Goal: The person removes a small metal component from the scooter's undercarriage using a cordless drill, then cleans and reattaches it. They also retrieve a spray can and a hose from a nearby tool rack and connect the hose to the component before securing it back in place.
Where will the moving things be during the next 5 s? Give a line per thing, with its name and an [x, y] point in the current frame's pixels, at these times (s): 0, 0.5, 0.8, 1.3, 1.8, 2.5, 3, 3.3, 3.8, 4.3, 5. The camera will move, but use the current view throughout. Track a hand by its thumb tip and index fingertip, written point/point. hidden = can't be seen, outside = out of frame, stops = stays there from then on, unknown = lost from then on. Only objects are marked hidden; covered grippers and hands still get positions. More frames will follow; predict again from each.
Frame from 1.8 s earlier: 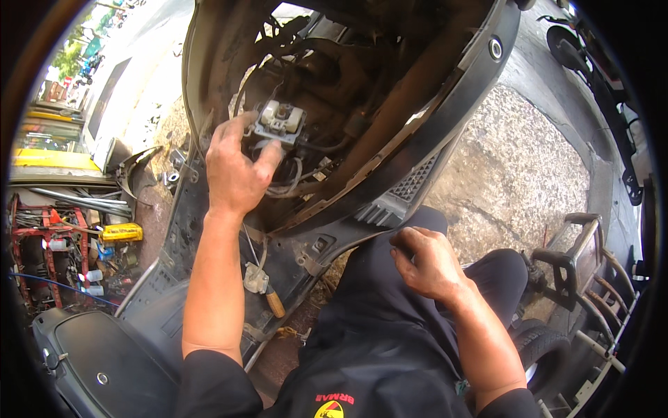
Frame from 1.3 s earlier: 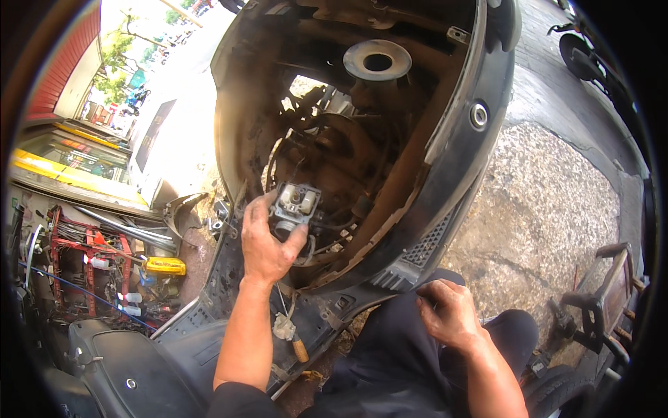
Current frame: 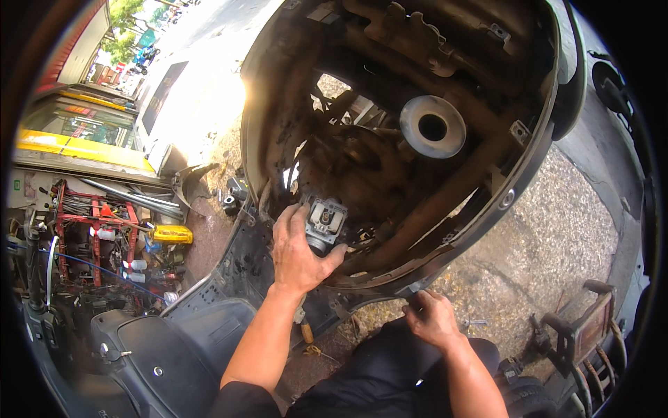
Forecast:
left hand: [336, 248]/[304, 208] [318, 309]/[287, 266] [331, 361]/[308, 321] outside outside outside outside outside [185, 404]/[188, 403] [155, 357]/[157, 357] [110, 305]/[113, 304]
right hand: [408, 308]/[411, 299] [484, 399]/[486, 398] [484, 404]/[485, 402] [468, 339]/[475, 333] [303, 367]/[314, 356] [363, 407]/[371, 399] [296, 413]/[297, 410] [230, 403]/[237, 400] [156, 354]/[162, 352] [157, 319]/[163, 316] [112, 284]/[116, 281]

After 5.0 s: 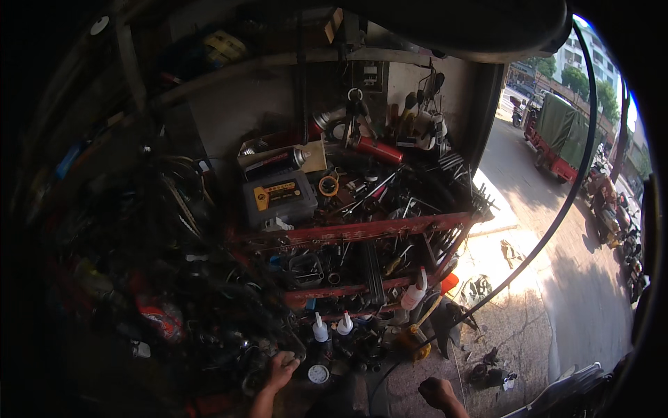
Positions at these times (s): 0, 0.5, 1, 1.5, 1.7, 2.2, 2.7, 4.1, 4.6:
left hand: [295, 360]/[290, 355] [269, 150]/[268, 148] [277, 144]/[276, 151] [284, 150]/[276, 162] [288, 151]/[280, 161] [288, 147]/[281, 161] [295, 150]/[282, 160] [278, 155]/[279, 159] [272, 144]/[275, 146]
right hand: [418, 389]/[422, 388] [417, 388]/[421, 388] [416, 398]/[419, 397] [413, 380]/[418, 380] [410, 377]/[415, 378] [411, 372]/[416, 375] [411, 377]/[415, 380] [405, 383]/[407, 384] [405, 382]/[410, 382]

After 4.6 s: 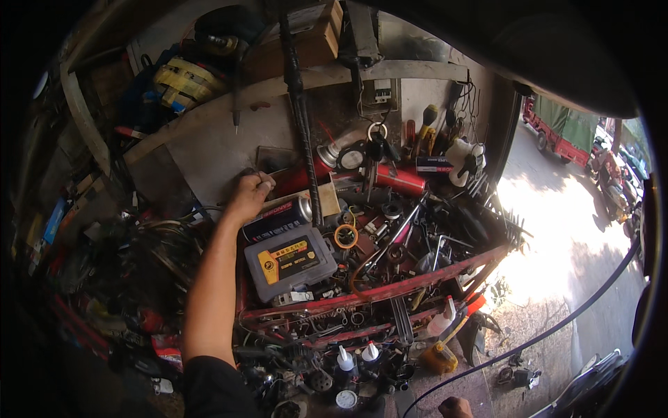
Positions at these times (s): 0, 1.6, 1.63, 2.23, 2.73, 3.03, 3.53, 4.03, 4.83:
dark blue spray can with red straw: [278, 217] [278, 217] [278, 217] [288, 205] [282, 205] [276, 207] [283, 211] [256, 199] [245, 203]
red spray can: [303, 176] [303, 168] [305, 166] [388, 212] [403, 210] stops
small open cardboard parts box: [297, 198] [297, 198] [297, 198] [297, 198] [292, 201] [292, 204] [287, 208] [288, 210] [263, 219]
left hand: [270, 186]/[274, 186] [276, 203]/[279, 199] [276, 204]/[279, 200] [278, 210]/[278, 205] [269, 209]/[270, 205] [264, 213]/[268, 212] [266, 209]/[270, 214] [266, 234]/[247, 202] [250, 235]/[242, 205]
right hand: [436, 408]/[441, 406] [327, 151]/[342, 147] [333, 149]/[347, 146] [424, 193]/[436, 173] [340, 217]/[336, 208] [343, 220]/[337, 212] [342, 227]/[335, 217] [339, 226]/[334, 219] [337, 237]/[332, 230]

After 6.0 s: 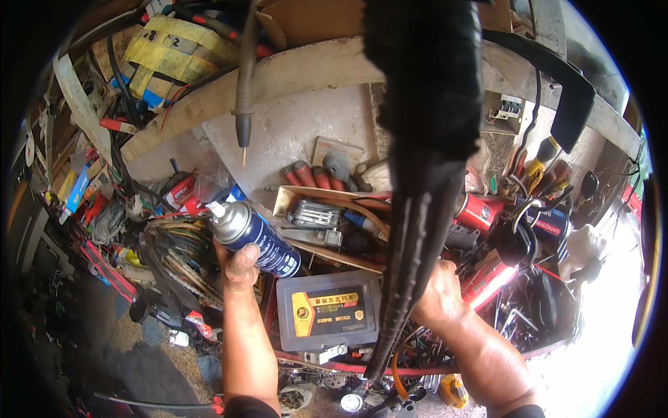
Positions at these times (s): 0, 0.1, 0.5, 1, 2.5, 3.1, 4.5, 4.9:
dark blue spray can with red straw: [257, 240] [259, 241] [322, 229] [339, 214] [340, 232] [329, 220] [367, 278] hidden
small open cardboard parts box: [334, 227] [335, 228] [362, 229] [369, 218] [362, 212] [360, 202] [418, 273] hidden
left hand: [254, 248]/[247, 205] [261, 250]/[254, 206] [330, 258]/[319, 204] [351, 233]/[337, 191] [316, 237]/[332, 216] [323, 195]/[327, 189] [388, 401]/[396, 384] outside
right hand: [397, 282]/[396, 275] [395, 280]/[395, 274] [397, 281]/[390, 264] [395, 260]/[403, 224] [423, 282]/[434, 250] [536, 288]/[543, 283] [593, 315]/[588, 292] outside

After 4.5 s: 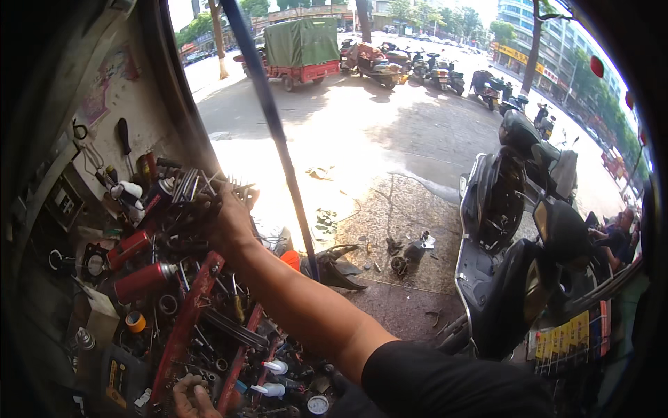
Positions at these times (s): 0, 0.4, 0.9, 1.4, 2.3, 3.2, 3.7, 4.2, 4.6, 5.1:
black loop-handled scissors: hidden [386, 342] [521, 358] [549, 374] [571, 319] [591, 285] [567, 260] [536, 225] [526, 223] [516, 219]
left hand: [194, 387]/[188, 375] [378, 362]/[379, 347] [515, 358]/[517, 358] [545, 376]/[543, 373] [566, 305]/[566, 307] [564, 265]/[566, 272] [514, 240]/[513, 242] [529, 224]/[528, 229] [520, 223]/[521, 225] [505, 222]/[503, 226]
right hand: [225, 182]/[206, 183] [390, 306]/[376, 316] [515, 374]/[530, 360] [545, 377]/[553, 368] [578, 319]/[575, 319] [593, 286]/[592, 285] [569, 257]/[566, 258] [539, 223]/[536, 224] [534, 224]/[528, 218] [520, 221]/[514, 217]

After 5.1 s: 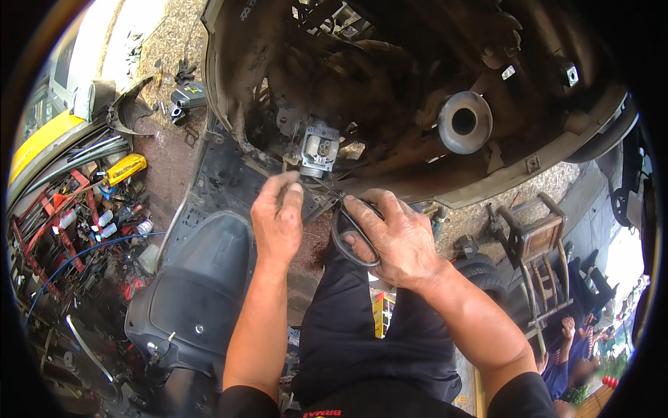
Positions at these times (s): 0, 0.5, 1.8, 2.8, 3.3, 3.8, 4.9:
black loop-handled scissors: [349, 214] [339, 199] [337, 191] [324, 211] [322, 214] [322, 215] [324, 198]
left hand: [295, 185]/[300, 178] [313, 144]/[304, 124] [313, 150]/[310, 137] stops
right hand: [349, 241]/[348, 200] [341, 219]/[341, 186] [342, 211]/[341, 181] [331, 245]/[328, 205] [328, 256]/[323, 214] [327, 257]/[320, 216] [338, 224]/[331, 190]

